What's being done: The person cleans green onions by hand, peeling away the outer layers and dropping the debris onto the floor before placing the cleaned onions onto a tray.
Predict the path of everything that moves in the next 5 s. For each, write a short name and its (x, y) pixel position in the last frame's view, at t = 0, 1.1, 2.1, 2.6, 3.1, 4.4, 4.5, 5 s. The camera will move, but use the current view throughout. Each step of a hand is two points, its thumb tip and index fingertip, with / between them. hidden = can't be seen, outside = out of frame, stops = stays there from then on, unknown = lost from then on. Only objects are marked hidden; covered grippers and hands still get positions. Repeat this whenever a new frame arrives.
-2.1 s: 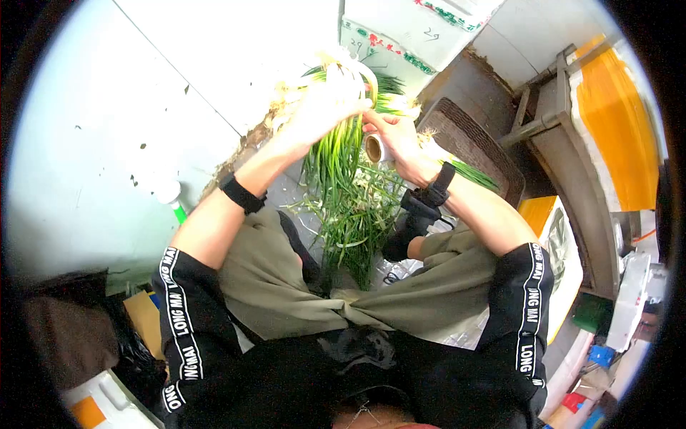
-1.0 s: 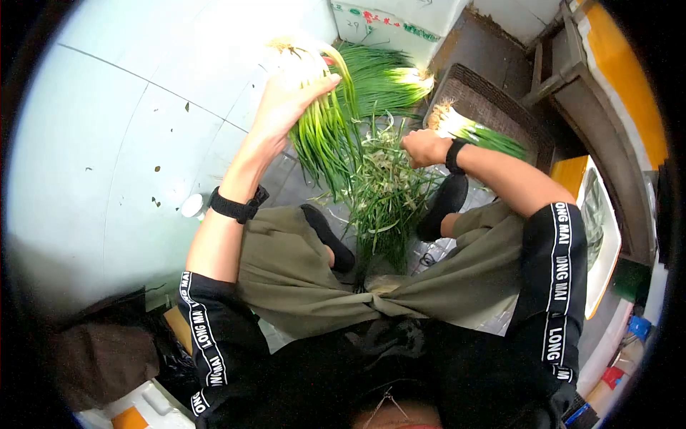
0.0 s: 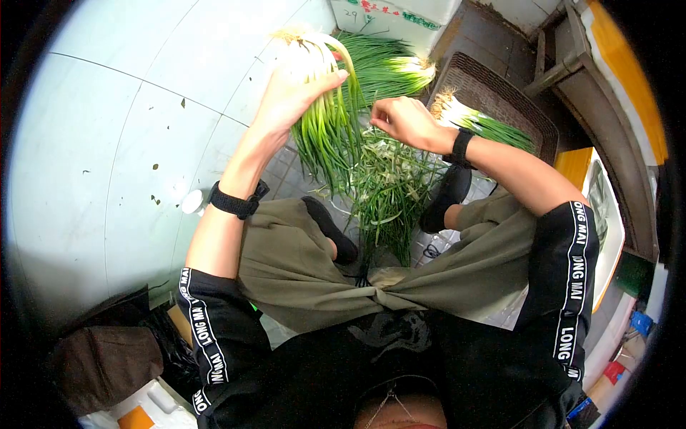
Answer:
bunch of green onions: (325, 105) (318, 101) (325, 110) (331, 109) (329, 110) (303, 121) (301, 128) (294, 160)
left hand: (344, 71)/(339, 59) (334, 62)/(329, 49) (343, 78)/(338, 60) (341, 63)/(342, 57) (332, 57)/(339, 61) (311, 64)/(319, 75) (308, 71)/(315, 82) (294, 93)/(311, 99)
right hand: (375, 119)/(381, 117) (420, 143)/(421, 142) (367, 79)/(361, 58) (354, 87)/(354, 67) (367, 76)/(375, 69) (399, 169)/(394, 152) (398, 163)/(394, 155) (404, 173)/(402, 166)

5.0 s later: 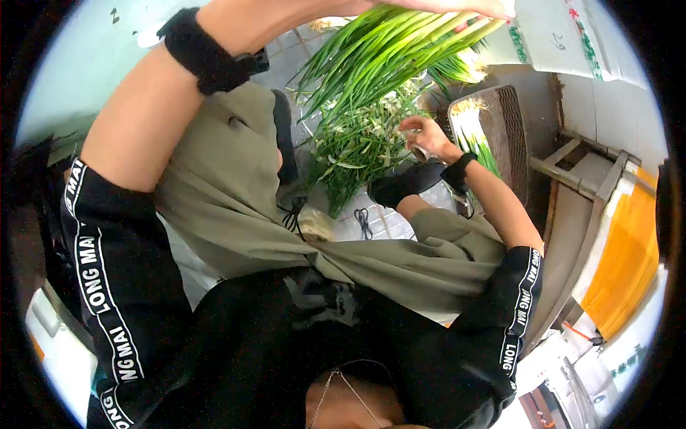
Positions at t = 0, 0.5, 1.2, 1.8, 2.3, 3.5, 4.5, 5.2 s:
bunch of green onions: (394, 45) (392, 53) (396, 55) (399, 54) (462, 52) (474, 45) (480, 63) (472, 59)
roll of tape with cardboard core: (420, 151) (423, 155) (426, 148) (432, 154) (502, 120) hidden hidden hidden
left hand: (513, 12)/(482, 20) (512, 19)/(484, 26) (500, 23)/(472, 22) (509, 27)/(496, 36) (534, 12)/(518, 26) (523, 4)/(509, 14) (514, 20)/(511, 30) (497, 27)/(503, 23)
right hand: (403, 133)/(402, 125) (400, 138)/(409, 130) (413, 126)/(400, 113) (415, 126)/(415, 124) (501, 66)/(493, 59) (472, 42)/(477, 41) (521, 36)/(523, 34) (525, 42)/(524, 38)

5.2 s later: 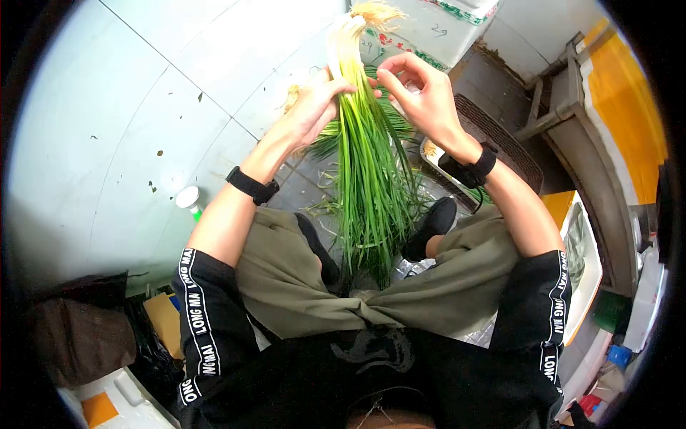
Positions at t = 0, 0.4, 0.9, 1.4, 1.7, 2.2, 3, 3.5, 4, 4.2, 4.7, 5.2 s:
bunch of green onions: (362, 123) (366, 131) (359, 134) (357, 132) (356, 133) (355, 130) (357, 132) (355, 126) (350, 129) (349, 130) (347, 139) (349, 137)
left hand: (354, 82)/(365, 65) (372, 97)/(375, 74) (375, 100)/(366, 76) (380, 103)/(366, 79) (381, 104)/(367, 77) (380, 106)/(370, 82) (381, 101)/(380, 86) (388, 96)/(381, 85) (385, 102)/(375, 83) (385, 107)/(377, 90) (385, 117)/(381, 112) (384, 106)/(383, 94)
right hand: (380, 72)/(382, 66) (375, 75)/(384, 67) (397, 56)/(404, 51) (392, 66)/(400, 60) (416, 50)/(422, 47) (411, 61)/(417, 51) (416, 55)/(427, 55) (413, 59)/(416, 53) (400, 65)/(407, 54) (404, 64)/(409, 58) (409, 74)/(413, 68) (430, 55)/(436, 51)

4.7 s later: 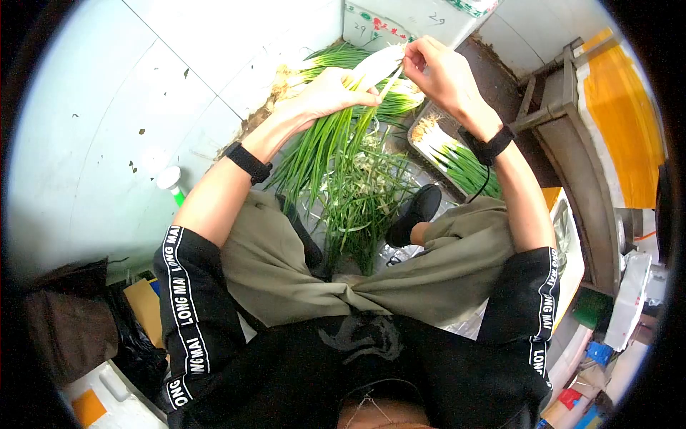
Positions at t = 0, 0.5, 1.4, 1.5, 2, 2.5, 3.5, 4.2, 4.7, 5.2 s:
bunch of green onions: (337, 120) (339, 119) (336, 102) (338, 104) (342, 112) (346, 117) (355, 107) (357, 98) stops
left hand: (378, 100)/(374, 95) (378, 88)/(377, 77) (359, 57)/(360, 53) (365, 59)/(366, 55) (373, 67)/(373, 63) (381, 92)/(377, 76) (372, 59)/(378, 50) (366, 57)/(366, 55) (357, 50)/(355, 60) (338, 39)/(350, 45)
right hand: (406, 58)/(411, 53) (429, 42)/(435, 39) (379, 92)/(390, 86) (375, 91)/(387, 83) (385, 84)/(389, 79) (395, 73)/(398, 68) (370, 103)/(378, 91) (370, 101)/(370, 76) (378, 100)/(374, 76) (376, 90)/(375, 69)

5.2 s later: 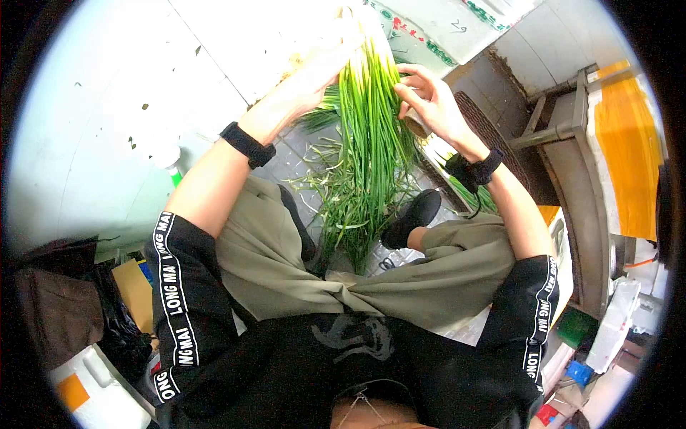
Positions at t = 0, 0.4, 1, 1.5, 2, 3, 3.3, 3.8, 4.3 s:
bunch of green onions: (370, 97) (364, 94) (370, 90) (363, 102) (363, 107) (370, 121) (363, 124) (357, 102) (363, 105)
roll of tape with cardboard core: (416, 125) (417, 127) (431, 120) hidden hidden hidden (483, 71) (450, 101) (412, 137)
single green onion leaf: hidden hidden hidden hidden hidden (437, 72) (448, 49) (405, 111) hidden
left hand: (362, 34)/(372, 42) (373, 39)/(381, 47) (362, 33)/(378, 35) (370, 46)/(378, 49) (387, 75)/(387, 68) (391, 116)/(390, 103) (381, 118)/(381, 108) (375, 55)/(383, 58) (384, 59)/(388, 62)
right hand: (393, 89)/(393, 68) (392, 91)/(388, 72) (407, 84)/(402, 69) (401, 89)/(409, 65) (389, 87)/(393, 81) (445, 39)/(449, 34) (478, 25)/(481, 27) (410, 119)/(414, 116) (381, 102)/(390, 83)

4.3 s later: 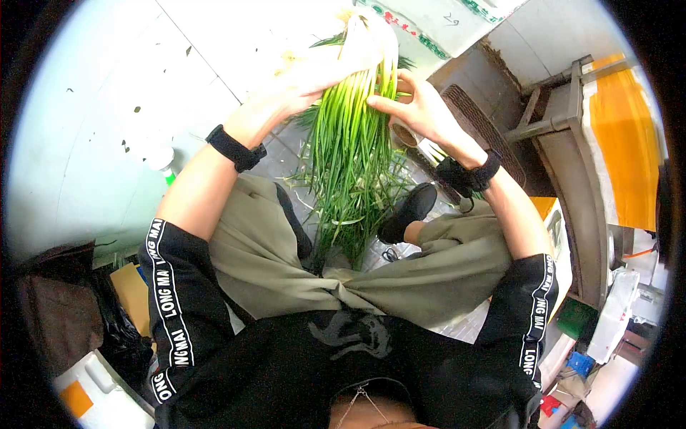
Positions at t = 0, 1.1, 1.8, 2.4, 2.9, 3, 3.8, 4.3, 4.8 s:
bunch of green onions: (354, 102) (356, 90) (356, 95) (361, 91) (355, 82) (355, 81) (367, 111) (364, 109) (347, 91)
roll of tape with cardboard core: (404, 133) (418, 129) (425, 133) (412, 121) hidden hidden hidden hidden (443, 117)
single green onion leaf: hidden hidden hidden hidden hidden hidden (404, 81) (445, 12) (422, 127)
left hand: (373, 54)/(378, 57) (374, 51)/(373, 45) (383, 70)/(384, 62) (389, 58)/(387, 49) (374, 34)/(370, 25) (373, 34)/(366, 24) (394, 91)/(392, 74) (383, 108)/(381, 90) (365, 74)/(371, 58)
right hand: (371, 98)/(380, 78) (386, 98)/(376, 85) (392, 104)/(385, 101) (384, 91)/(394, 60) (372, 81)/(392, 74) (372, 81)/(390, 73) (404, 51)/(405, 44) (451, 3)/(457, 1) (431, 80)/(432, 82)

